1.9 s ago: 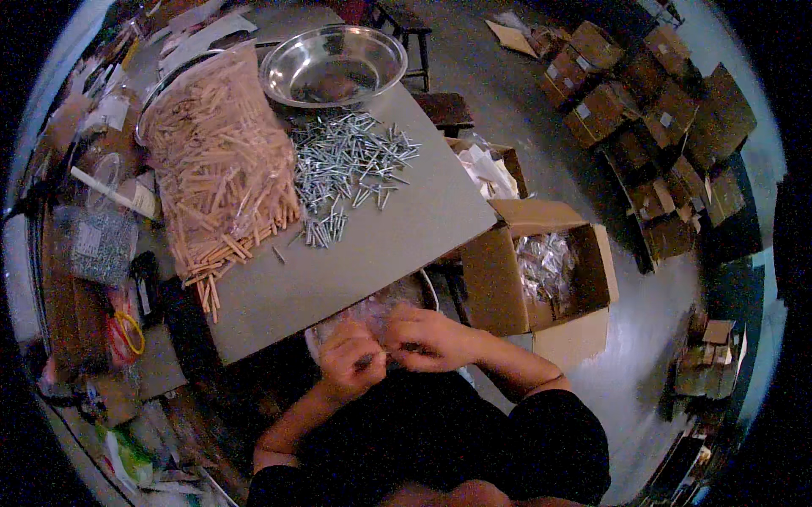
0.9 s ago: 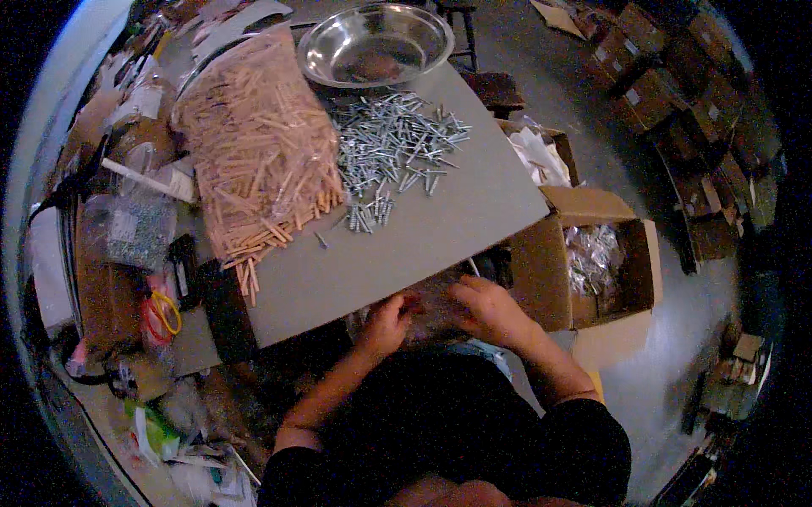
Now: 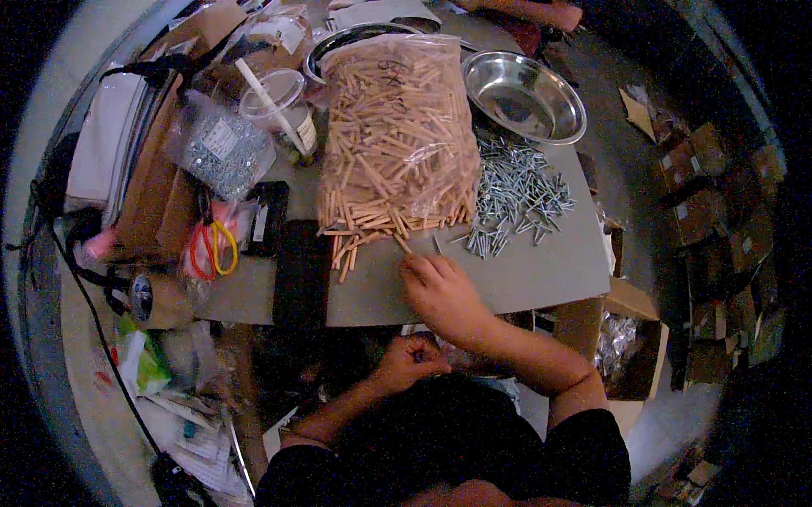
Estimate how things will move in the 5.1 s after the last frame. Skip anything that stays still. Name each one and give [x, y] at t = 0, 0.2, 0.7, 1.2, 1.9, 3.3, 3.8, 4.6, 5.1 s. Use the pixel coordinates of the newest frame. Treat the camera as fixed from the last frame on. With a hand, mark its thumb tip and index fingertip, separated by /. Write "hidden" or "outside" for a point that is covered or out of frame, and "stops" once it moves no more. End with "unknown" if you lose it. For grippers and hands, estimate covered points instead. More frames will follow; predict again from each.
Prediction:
small clear plastic bag: [422, 356] [435, 355] [443, 345] [396, 332] [433, 341] [470, 349] [496, 330] [488, 345] [497, 356]
wooden dowel: [403, 245] [428, 274] hidden hidden hidden hidden hidden hidden hidden
bunch of silver screws: hidden hidden hidden hidden [505, 264] [510, 280] [501, 318] [488, 347] hidden
left hand: [446, 368]/[441, 367] [449, 368]/[438, 368] [459, 364]/[465, 340] [425, 344]/[409, 331] [454, 348]/[439, 338] [487, 362]/[476, 353] [508, 350]/[512, 337] [501, 365]/[500, 335] [489, 351]/[485, 346]
right hand: [417, 297]/[409, 273] [443, 313]/[435, 289] [461, 354]/[450, 339] [453, 255]/[458, 242] [515, 271]/[511, 258] [519, 293]/[521, 280] [516, 321]/[506, 309] [503, 362]/[503, 350] [505, 359]/[510, 351]

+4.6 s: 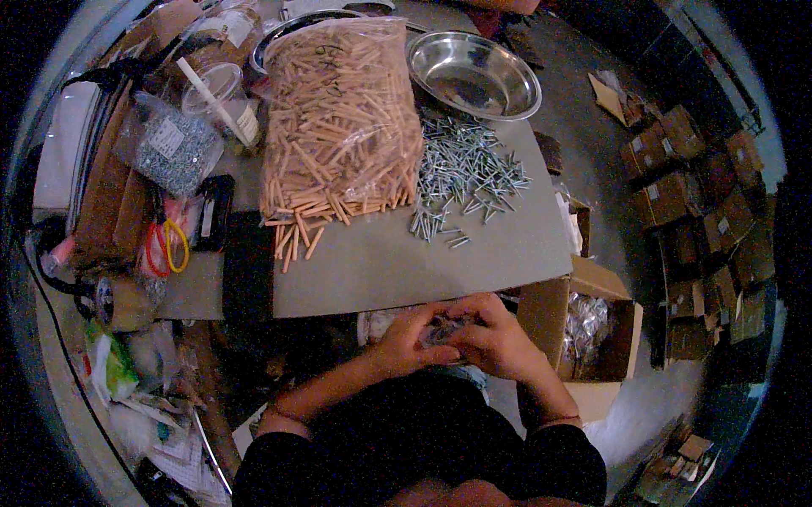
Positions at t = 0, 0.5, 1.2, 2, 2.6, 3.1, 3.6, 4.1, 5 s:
small clear plastic bag: hidden hidden hidden [403, 339] [428, 338] [437, 339] [435, 338] [431, 344] [434, 334]
wooden dowel: hidden hidden hidden hidden [445, 318] [436, 328] [427, 337] hidden hidden
bunch of silver screws: hidden hidden hidden hidden hidden hidden hidden [453, 238] [462, 257]
left hand: [455, 353]/[453, 320] [442, 338]/[438, 333] [456, 330]/[452, 325] [423, 351]/[422, 345] [448, 356]/[439, 340] [457, 362]/[450, 343] [453, 360]/[442, 346] [451, 360]/[448, 347] [453, 351]/[448, 338]
right hand: [457, 349]/[455, 336] [460, 346]/[463, 337] [514, 301]/[516, 290] [395, 299]/[379, 284] [451, 310]/[457, 296] [453, 314]/[457, 311] [453, 325]/[454, 319] [466, 244]/[456, 227] [470, 269]/[472, 250]

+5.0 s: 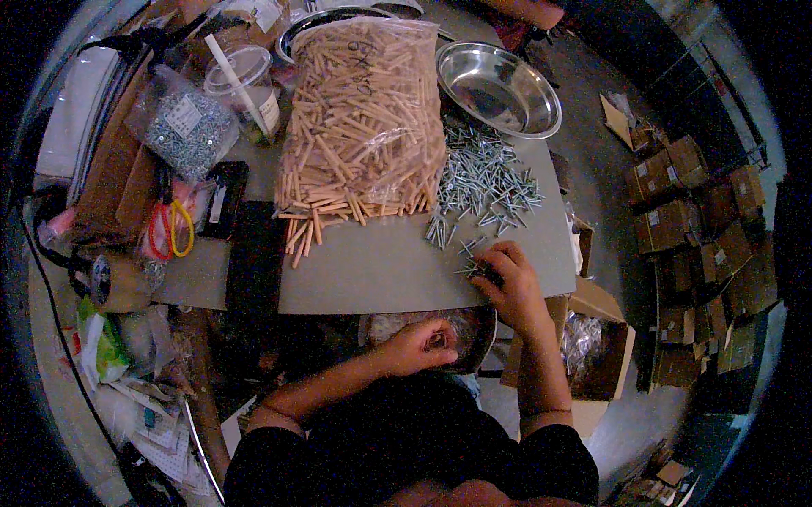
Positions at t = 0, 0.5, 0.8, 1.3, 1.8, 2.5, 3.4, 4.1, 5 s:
small clear plastic bag: [438, 341] [450, 328] [449, 329] [445, 339] [453, 351] hidden hidden hidden hidden
bunch of silver screws: [473, 267] [464, 274] [452, 308] [446, 340] hidden hidden hidden hidden hidden
left hand: [455, 359]/[451, 346] [464, 345]/[468, 329] [463, 347]/[473, 330] [458, 351]/[454, 327] [444, 349]/[442, 342] [443, 350]/[450, 343] [425, 328]/[422, 297] [428, 361]/[424, 343] [444, 362]/[437, 343]
right hand: [480, 280]/[483, 261] [470, 284]/[472, 270] [460, 326]/[449, 316] [465, 355]/[466, 341] [464, 361]/[460, 350] [559, 334]/[567, 324] [344, 295]/[318, 274] [436, 338]/[439, 327] [485, 259]/[477, 235]

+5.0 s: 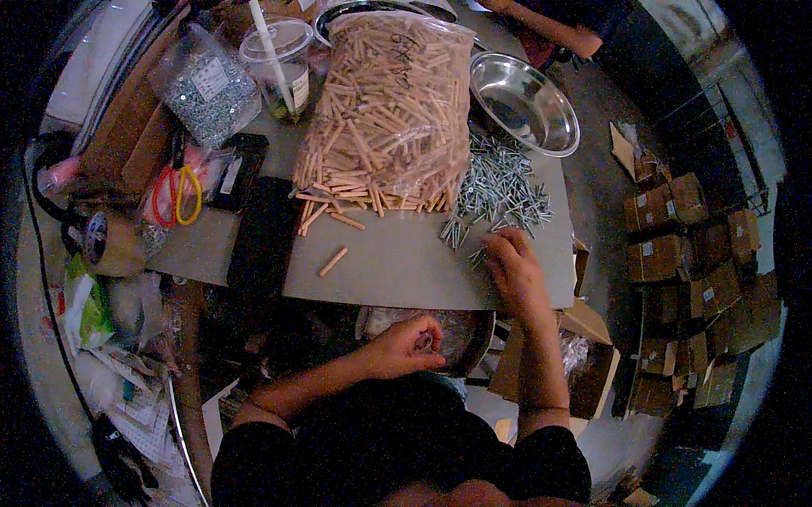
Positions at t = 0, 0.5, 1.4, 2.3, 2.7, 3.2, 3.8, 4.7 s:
small clear plastic bag: [425, 342] [441, 334] [453, 342] hidden hidden hidden hidden hidden
wooden dowel: [332, 261] [332, 261] [332, 261] [332, 261] [357, 272] [387, 286] hidden hidden
bunch of silver screws: [481, 253] [469, 277] hidden hidden hidden hidden hidden hidden
bunch of silver screws: hidden hidden hidden hidden hidden hidden [449, 235] [454, 255]
left hand: [442, 362]/[437, 343] [453, 354]/[446, 341] [449, 344]/[445, 334] [443, 333]/[450, 318] [433, 329]/[439, 305] [421, 344]/[425, 312] [440, 359]/[443, 336] [444, 352]/[438, 340]
right hand: [492, 266]/[488, 241] [483, 285]/[472, 269] [457, 348]/[461, 337] [534, 330]/[539, 324] [345, 301]/[324, 271] [399, 330]/[383, 304] [429, 344]/[423, 335] [470, 263]/[460, 250]

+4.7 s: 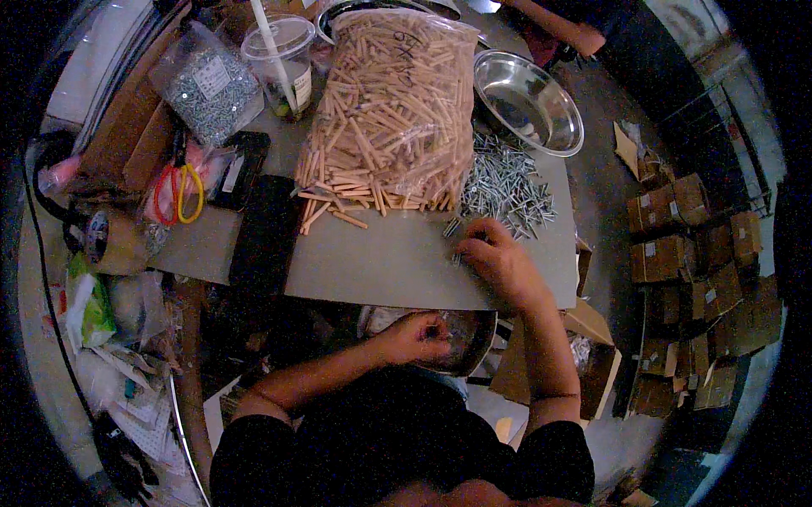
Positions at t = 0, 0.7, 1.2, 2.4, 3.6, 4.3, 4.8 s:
small clear plastic bag: [434, 332] [439, 341] [454, 345] hidden hidden hidden hidden
wooden dowel: [349, 219] [349, 219] [349, 219] [349, 219] [479, 332] hidden hidden
bunch of silver screws: [457, 255] [436, 342] hidden hidden hidden hidden hidden
left hand: [446, 352]/[440, 339] [454, 364]/[458, 334] [447, 341]/[443, 335] [458, 328]/[455, 315] [447, 354]/[443, 342] [446, 358]/[448, 346] [439, 357]/[442, 347]
right hand: [473, 262]/[463, 249] [455, 355]/[448, 341] [456, 349]/[464, 341] [373, 246]/[376, 233] [483, 335]/[492, 329] [489, 256]/[484, 242] [469, 240]/[461, 229]

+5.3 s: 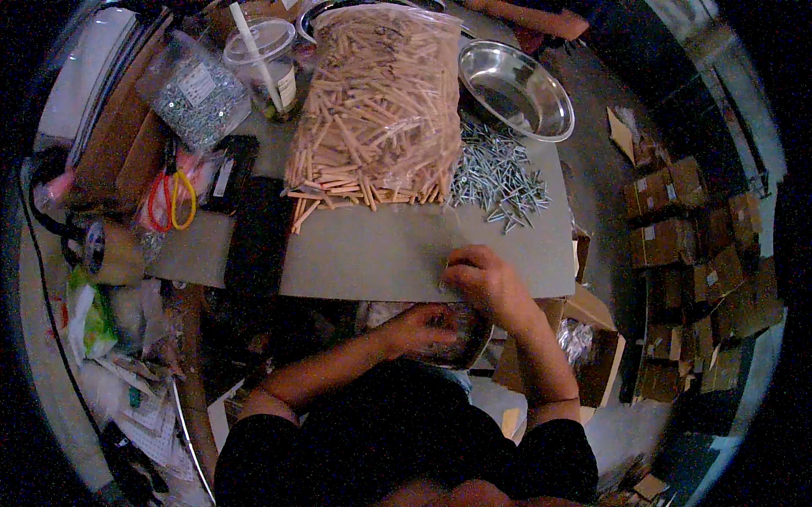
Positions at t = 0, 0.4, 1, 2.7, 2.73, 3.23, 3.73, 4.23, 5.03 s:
small clear plastic bag: hidden hidden hidden hidden hidden [410, 334] [424, 332] [437, 324] [432, 336]
wooden dowel: hidden hidden hidden [384, 223] [387, 228] [432, 246] hidden hidden hidden
bunch of silver screws: [448, 279] [440, 325] hidden hidden hidden hidden hidden hidden hidden
bunch of silver screws: hidden hidden hidden hidden hidden hidden hidden [512, 220] [507, 243]
left hand: [454, 339]/[458, 328] [457, 357]/[463, 329] [443, 327]/[438, 325] [435, 340]/[432, 335] [434, 341]/[430, 336] [426, 350]/[421, 345] [443, 351]/[436, 337] [454, 349]/[451, 334] [452, 353]/[442, 340]
right hand: [461, 286]/[451, 276] [459, 338]/[448, 328] [451, 338]/[451, 329] [397, 251]/[383, 234] [404, 256]/[392, 239] [512, 259]/[517, 244] [438, 263]/[424, 242] [454, 318]/[448, 308] [508, 253]/[514, 234]

